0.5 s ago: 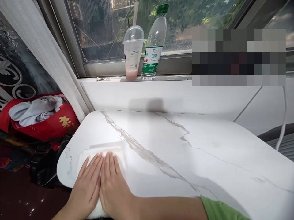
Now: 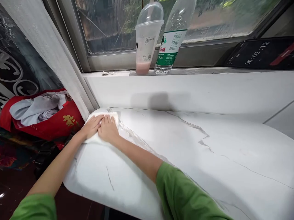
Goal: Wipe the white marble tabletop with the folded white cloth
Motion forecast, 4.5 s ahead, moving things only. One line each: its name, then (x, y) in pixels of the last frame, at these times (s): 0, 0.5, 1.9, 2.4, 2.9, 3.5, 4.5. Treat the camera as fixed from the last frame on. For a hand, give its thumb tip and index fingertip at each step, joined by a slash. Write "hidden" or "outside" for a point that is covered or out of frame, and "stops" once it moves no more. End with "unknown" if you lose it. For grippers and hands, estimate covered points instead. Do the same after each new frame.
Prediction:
folded white cloth: (101, 128) (105, 117) (133, 116) (141, 135) (185, 191) (166, 121) (230, 216)
left hand: (101, 124)/(105, 118) (106, 113)/(109, 107) (134, 112)/(136, 106) (141, 132)/(141, 122) (189, 184)/(187, 163) (167, 113)/(169, 108) (241, 216)/(235, 185)
right hand: (100, 127)/(103, 117) (106, 114)/(108, 107) (135, 114)/(133, 107) (145, 136)/(142, 125) (189, 184)/(181, 159) (170, 116)/(165, 109) (241, 219)/(232, 183)

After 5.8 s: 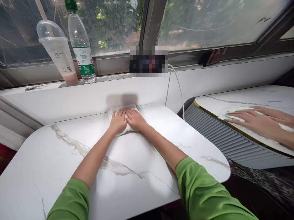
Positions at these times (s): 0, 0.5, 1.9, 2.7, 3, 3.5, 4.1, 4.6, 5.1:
folded white cloth: (125, 120) (160, 153) (154, 117) (158, 176) (145, 147) (135, 122) (128, 186) (109, 132) (107, 129)
left hand: (125, 118)/(125, 111) (172, 154)/(163, 136) (157, 115)/(154, 108) (164, 179)/(159, 156) (149, 146)/(147, 134) (136, 121)/(136, 115) (128, 187)/(131, 167) (108, 129)/(109, 123) (106, 127)/(107, 121)
right hand: (128, 118)/(125, 111) (171, 151)/(159, 137) (158, 112)/(152, 107) (164, 178)/(154, 156) (150, 145)/(142, 132) (138, 121)/(134, 113) (129, 185)/(122, 160) (110, 129)/(107, 123) (109, 127)/(108, 119)

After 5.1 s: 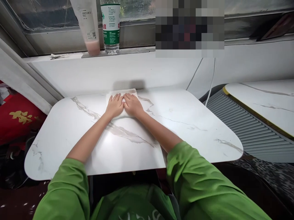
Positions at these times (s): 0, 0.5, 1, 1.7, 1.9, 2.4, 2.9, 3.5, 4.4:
folded white cloth: (123, 105) (115, 149) (101, 107) (103, 134) (96, 153) (80, 117) (80, 109) (54, 155) (69, 112)
left hand: (122, 103)/(123, 97) (117, 148)/(118, 134) (99, 106)/(101, 100) (100, 133)/(102, 123) (95, 154)/(98, 140) (76, 113)/(81, 110) (75, 108)/(80, 103) (48, 152)/(54, 143) (66, 108)/(68, 103)
right hand: (125, 103)/(124, 96) (118, 149)/(114, 133) (101, 106)/(101, 99) (103, 133)/(101, 122) (97, 155)/(95, 139) (80, 116)/(79, 107) (79, 108)/(80, 101) (51, 158)/(54, 139) (67, 111)/(68, 103)

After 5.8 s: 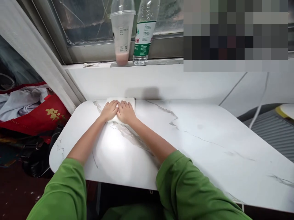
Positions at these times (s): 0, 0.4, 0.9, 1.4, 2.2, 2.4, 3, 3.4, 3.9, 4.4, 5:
folded white cloth: (119, 111) (133, 144) (154, 139) (154, 109) (211, 174) (210, 167) (183, 111) (189, 123) (260, 158) (224, 115) (222, 119)
left hand: (117, 108)/(119, 102) (134, 140)/(133, 129) (154, 134)/(153, 122) (151, 104)/(150, 100) (219, 176)/(210, 152) (217, 168)/(210, 146) (184, 109)/(183, 102) (194, 124)/(190, 113) (276, 162)/(260, 141) (232, 115)/(226, 106) (227, 119)/(223, 110)
right hand: (118, 110)/(119, 103) (136, 144)/(131, 130) (158, 135)/(150, 122) (157, 104)/(150, 102) (220, 173)/(208, 151) (219, 164)/(207, 146) (187, 108)/(179, 102) (195, 123)/(187, 114) (274, 160)/(253, 140) (233, 115)/(224, 107) (230, 119)/(222, 110)

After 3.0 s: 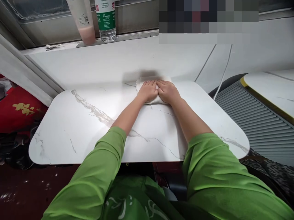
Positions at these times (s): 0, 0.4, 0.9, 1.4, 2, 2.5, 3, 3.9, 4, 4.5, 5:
folded white cloth: (156, 91) (159, 102) (207, 124) (190, 91) (187, 95) (182, 136) (159, 97) (153, 95) (153, 96) (150, 101) (149, 106)
left hand: (156, 89)/(156, 82) (161, 102)/(160, 93) (216, 125)/(210, 110) (195, 90)/(192, 82) (190, 94)/(188, 86) (188, 139)/(188, 122) (160, 95)/(160, 87) (152, 94)/(151, 86) (151, 96)/(150, 88) (150, 101)/(149, 93) (149, 104)/(147, 95)
right hand: (159, 88)/(153, 83) (163, 101)/(158, 94) (216, 124)/(206, 110) (196, 90)/(190, 83) (192, 94)/(188, 86) (188, 139)/(190, 118) (163, 95)/(160, 88) unknown

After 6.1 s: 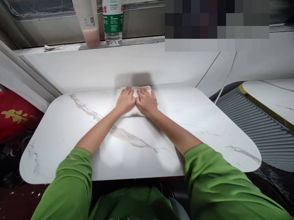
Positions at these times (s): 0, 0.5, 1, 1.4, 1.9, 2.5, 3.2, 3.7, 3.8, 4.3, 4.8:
folded white cloth: (135, 102) (132, 118) (119, 130) (114, 100) (111, 134) (90, 122) (87, 114) (43, 163) (45, 161) (71, 105) (75, 117)
left hand: (133, 97)/(133, 91) (131, 115)/(131, 105) (118, 126)/(117, 115) (112, 97)/(113, 90) (110, 130)/(110, 119) (90, 117)/(92, 109) (83, 111)/(86, 103) (40, 161)/(46, 143) (43, 155)/(50, 138) (68, 102)/(71, 96) (72, 114)/(75, 105)
right hand: (138, 98)/(136, 92) (133, 111)/(130, 104) (120, 124)/(114, 115) (115, 95)/(112, 90) (112, 130)/(110, 119) (89, 119)/(91, 108) (85, 112)/(86, 103) (38, 169)/(40, 148) (41, 164)/(43, 144) (68, 104)/(67, 98) (73, 116)/(73, 107)

